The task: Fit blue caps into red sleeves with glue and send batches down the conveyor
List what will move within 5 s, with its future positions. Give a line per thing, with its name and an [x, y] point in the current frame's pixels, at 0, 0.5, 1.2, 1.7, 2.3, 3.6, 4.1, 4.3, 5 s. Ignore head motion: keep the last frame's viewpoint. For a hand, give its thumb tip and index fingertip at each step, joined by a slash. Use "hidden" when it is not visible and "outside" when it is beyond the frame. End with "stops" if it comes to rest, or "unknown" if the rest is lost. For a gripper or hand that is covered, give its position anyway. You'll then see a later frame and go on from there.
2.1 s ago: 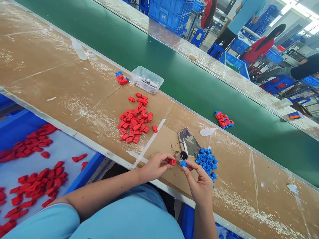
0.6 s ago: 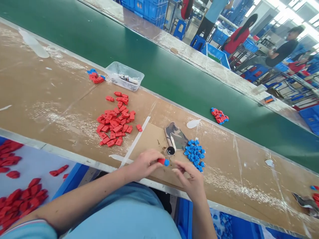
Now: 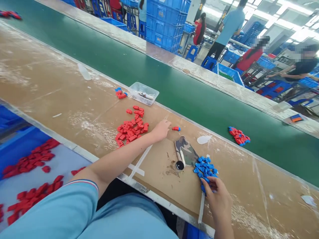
red plastic sleeve: [152, 139] [154, 140] [163, 169] [163, 169] [161, 167] [164, 170] [164, 175] [165, 176] [167, 189]
blue plastic cap: hidden [201, 179] [187, 171] [185, 167] [184, 167] [187, 170] [170, 178] [171, 178] [172, 191]
left hand: [165, 130]/[170, 129] [154, 141]/[155, 145] [165, 174]/[169, 169] [163, 174]/[168, 167] [165, 174]/[166, 166] [166, 175]/[169, 171] [166, 179]/[168, 176] [166, 179]/[169, 177] [168, 193]/[170, 196]
right hand: [202, 178]/[206, 179] [199, 183]/[200, 175] [187, 175]/[187, 168] [186, 170]/[184, 165] [185, 170]/[182, 165] [188, 173]/[185, 168] [171, 181]/[170, 175] [172, 183]/[170, 177] [171, 192]/[168, 184]

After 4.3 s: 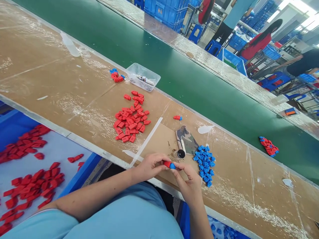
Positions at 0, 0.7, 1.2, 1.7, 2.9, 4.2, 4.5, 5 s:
red plastic sleeve: [167, 164] [170, 176] [180, 191] [169, 116] stops
blue plastic cap: [172, 166] [173, 178] hidden hidden [172, 119] stops
red plastic sleeve: hidden hidden hidden hidden [161, 152] [165, 157] [166, 158] [166, 161]
blue plastic cap: hidden hidden hidden [201, 172] [189, 161] [185, 156] [185, 158] [170, 163]
left hand: [168, 167]/[170, 165] [170, 179]/[172, 182] [174, 190]/[181, 193] [163, 124]/[167, 123] [160, 155]/[167, 154] [164, 162]/[168, 159] [166, 163]/[169, 160] [167, 164]/[169, 163]
right hand: [173, 170]/[172, 165] [174, 178]/[170, 171] [181, 193]/[170, 168] [197, 171]/[200, 169] [190, 165]/[190, 159] [187, 158]/[184, 153] [186, 161]/[184, 157] [172, 166]/[170, 162]

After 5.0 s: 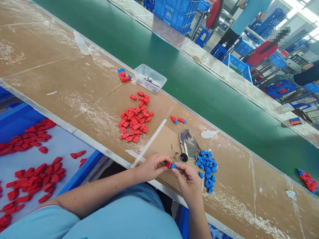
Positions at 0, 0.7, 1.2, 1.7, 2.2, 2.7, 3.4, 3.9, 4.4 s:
blue plastic cap: [173, 166] [173, 170] [183, 167] [187, 160] [189, 161] [174, 167] [172, 170] stops
left hand: [169, 167]/[172, 166] [170, 170]/[170, 171] [169, 169]/[170, 170] [169, 168]/[170, 168] [168, 168]/[171, 167] [168, 168]/[171, 166] [169, 171]/[169, 172] stops
right hand: [175, 169]/[173, 165] [173, 173]/[172, 169] [185, 171]/[184, 166] [190, 163]/[188, 159] [191, 164]/[191, 160] [176, 170]/[175, 165] [173, 172]/[169, 169] [175, 173]/[173, 167] [176, 173]/[173, 171]

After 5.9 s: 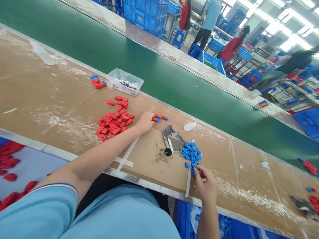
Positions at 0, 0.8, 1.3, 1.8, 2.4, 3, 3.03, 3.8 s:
red plastic sleeve: hidden hidden [142, 147] [152, 155] [153, 157] [153, 157] [153, 157] [155, 161]
blue plastic cap: [194, 172] [187, 166] [181, 161] [179, 157] [171, 154] [172, 153] [173, 154] [159, 162]
left hand: [153, 122]/[155, 120] [126, 135]/[129, 136] [140, 150]/[143, 151] [153, 160]/[157, 155] [154, 162]/[157, 156] [154, 160]/[159, 157] [154, 160]/[159, 157] [155, 163]/[158, 161]
right hand: [195, 168]/[194, 167] [184, 167]/[186, 164] [179, 165]/[181, 159] [177, 160]/[177, 155] [173, 157]/[170, 151] [174, 157]/[173, 151] [174, 157]/[173, 151] [160, 166]/[158, 160]

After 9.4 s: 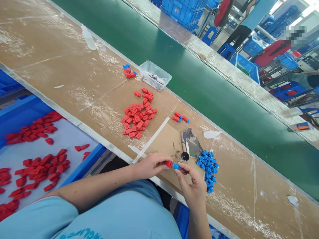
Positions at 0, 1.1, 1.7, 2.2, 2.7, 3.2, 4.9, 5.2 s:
red plastic sleeve: [168, 163] [169, 163] [168, 164] [167, 168] [169, 179] hidden [177, 122] [177, 122]
blue plastic cap: [176, 166] [185, 164] [172, 165] [170, 169] hidden hidden [181, 125] [181, 125]
left hand: [170, 166]/[172, 166] [169, 166]/[172, 165] [169, 167]/[172, 165] [167, 169]/[172, 169] [169, 180]/[172, 184] [170, 182]/[175, 184] [146, 126]/[148, 126] [155, 133]/[160, 132]
right hand: [179, 169]/[178, 164] [185, 166]/[185, 161] [173, 169]/[172, 164] [172, 172]/[168, 169] [169, 183]/[167, 163] [164, 186]/[167, 162] [206, 181]/[207, 179] [206, 178]/[204, 173]

